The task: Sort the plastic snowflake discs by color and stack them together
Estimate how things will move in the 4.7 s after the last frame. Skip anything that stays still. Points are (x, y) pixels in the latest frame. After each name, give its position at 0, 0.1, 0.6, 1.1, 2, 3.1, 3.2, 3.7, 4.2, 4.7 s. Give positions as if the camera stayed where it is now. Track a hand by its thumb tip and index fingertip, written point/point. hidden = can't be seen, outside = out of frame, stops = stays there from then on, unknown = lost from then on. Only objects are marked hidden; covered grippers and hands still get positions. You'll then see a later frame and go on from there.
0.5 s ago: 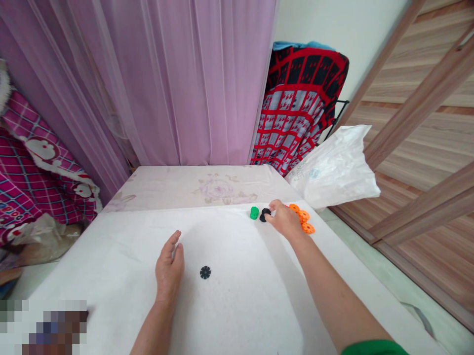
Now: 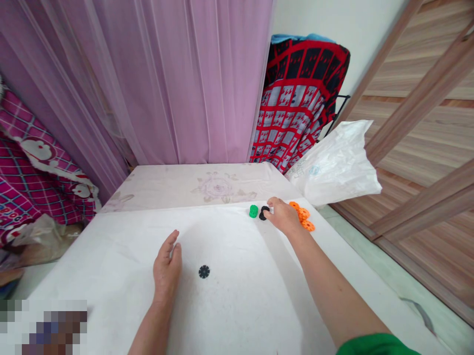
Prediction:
black snowflake disc: (204, 271) (204, 271) (205, 273) (266, 209) (263, 208) (263, 208) hidden hidden hidden hidden
pile of colored snowflake discs: (298, 212) (298, 212) (298, 212) (298, 212) (298, 212) (289, 210) (281, 217) (241, 264) (212, 327) (218, 276)
left hand: (177, 244)/(176, 233) (177, 244)/(177, 233) (176, 244)/(176, 233) (177, 244)/(177, 233) (183, 245)/(185, 236) (251, 196)/(251, 196) (257, 201)/(256, 200) (204, 251)/(200, 236) (183, 314)/(168, 281) (247, 292)/(235, 252)
right hand: (266, 211)/(266, 206) (261, 218)/(258, 216) (205, 278)/(203, 271) (264, 211)/(265, 209) (320, 253)/(315, 253) (282, 190)/(270, 198) (266, 194)/(256, 202) (209, 230)/(207, 228) (180, 273)/(182, 249) (249, 251)/(252, 236)

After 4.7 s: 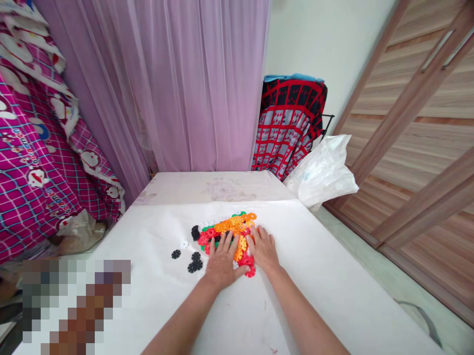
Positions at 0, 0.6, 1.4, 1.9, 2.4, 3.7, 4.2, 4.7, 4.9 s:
pile of colored snowflake discs: (224, 241) (222, 252) (224, 253) (224, 251) (217, 233) (217, 232) (209, 241) (220, 244) (221, 239)
left hand: (246, 267)/(238, 238) (212, 264)/(198, 233) (231, 286)/(233, 257) (207, 253)/(202, 230) (220, 263)/(216, 239) (216, 236)/(209, 224) (191, 231)/(185, 223) (210, 277)/(204, 245) (217, 267)/(212, 242)
right hand: (249, 239)/(252, 229) (213, 245)/(201, 233) (221, 243)/(216, 225) (242, 289)/(244, 250) (231, 232)/(232, 221) (232, 229)/(235, 220) (230, 243)/(218, 241) (248, 247)/(244, 236) (239, 253)/(233, 243)

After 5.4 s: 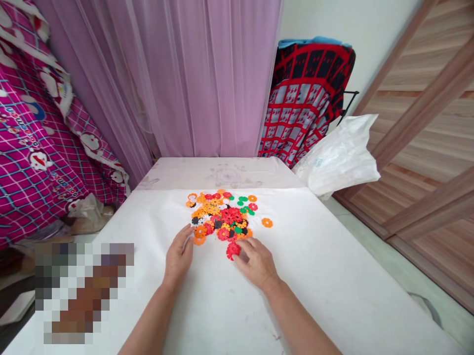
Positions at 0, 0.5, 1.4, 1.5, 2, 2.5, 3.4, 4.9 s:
orange snowflake disc: (267, 223) (267, 223) (267, 223) (267, 220) (274, 219) (276, 226) (286, 235) (286, 235)
red snowflake disc: (234, 248) (231, 248) (262, 236) (262, 236) (262, 236) (262, 236) (263, 236) (266, 220)
right hand: (237, 252)/(236, 245) (231, 253)/(230, 245) (273, 227)/(271, 221) (270, 225)/(269, 217) (271, 222)/(275, 219) (274, 227)/(278, 227) (259, 238)/(261, 234) (244, 238)/(247, 229)

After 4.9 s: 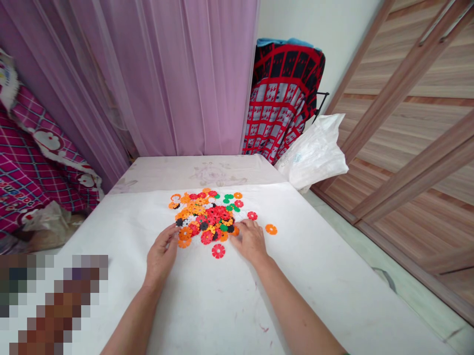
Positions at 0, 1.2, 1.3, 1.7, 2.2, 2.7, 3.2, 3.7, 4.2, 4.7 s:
orange snowflake disc: (236, 231) (240, 233) (242, 231) (278, 225) (271, 228) (266, 227) (265, 229) (265, 229) (265, 229) hidden
orange snowflake disc: hidden hidden hidden hidden (223, 236) (223, 236) (223, 236) (222, 237) (222, 238) (242, 225)
left hand: (177, 235)/(180, 229) (177, 235)/(181, 229) (177, 235)/(181, 229) (176, 235)/(180, 229) (177, 235)/(180, 229) (176, 236)/(181, 230) (176, 236)/(181, 230) (190, 242)/(194, 232) (192, 245)/(196, 241) (194, 247)/(198, 237)
right hand: (231, 236)/(234, 227) (239, 237)/(240, 227) (242, 235)/(243, 223) (276, 228)/(281, 215) (271, 232)/(271, 219) (266, 232)/(264, 219) (241, 238)/(237, 239) (218, 242)/(211, 236) (223, 243)/(221, 233) (244, 232)/(246, 221)

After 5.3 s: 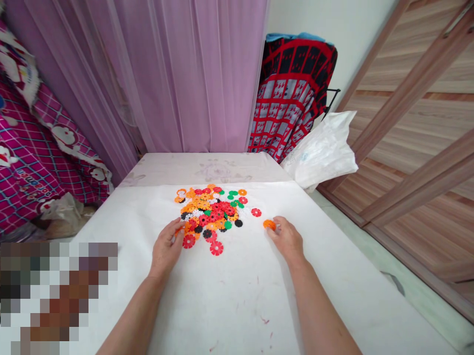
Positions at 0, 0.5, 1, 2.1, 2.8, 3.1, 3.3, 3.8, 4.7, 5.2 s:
orange snowflake disc: hidden hidden hidden (233, 215) (269, 224) (269, 224) (269, 225) (268, 225) (268, 225) hidden
orange snowflake disc: hidden hidden hidden hidden hidden hidden hidden hidden (232, 235) (268, 222)
left hand: (182, 230)/(185, 223) (179, 230)/(183, 223) (186, 232)/(188, 221) (200, 241)/(208, 234) (194, 236)/(198, 231) (194, 236)/(198, 230) (193, 236)/(198, 231) (194, 236)/(200, 228) (201, 242)/(206, 238) (200, 241)/(205, 238)
right hand: (270, 228)/(272, 221) (267, 226)/(269, 218) (205, 222)/(206, 208) (232, 219)/(233, 210) (270, 228)/(275, 217) (269, 229)/(272, 218) (268, 228)/(271, 218) (235, 228)/(231, 227) (238, 240)/(237, 234) (262, 226)/(267, 218)

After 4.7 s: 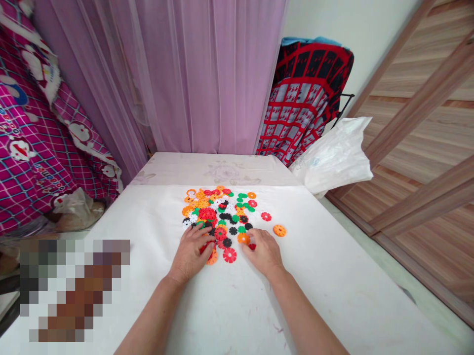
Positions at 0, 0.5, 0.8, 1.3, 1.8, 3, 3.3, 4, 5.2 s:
orange snowflake disc: (243, 239) (279, 227) (280, 228) (280, 229) (281, 229) (281, 229) (281, 229) (281, 229) hidden
orange snowflake disc: hidden hidden hidden hidden hidden (229, 226) (247, 236) (265, 238) (280, 230)
left hand: (211, 244)/(216, 240) (210, 242)/(215, 240) (208, 240)/(212, 238) (203, 235)/(207, 233) (201, 236)/(207, 230) (208, 253)/(211, 234) (207, 253)/(211, 235) (208, 255)/(210, 234) (197, 256)/(200, 231)
right hand: (248, 243)/(247, 238) (272, 230)/(278, 223) (281, 232)/(286, 224) (280, 231)/(281, 225) (214, 238)/(211, 233) (233, 230)/(230, 229) (252, 229)/(257, 240) (264, 242)/(263, 236) (277, 230)/(275, 220)

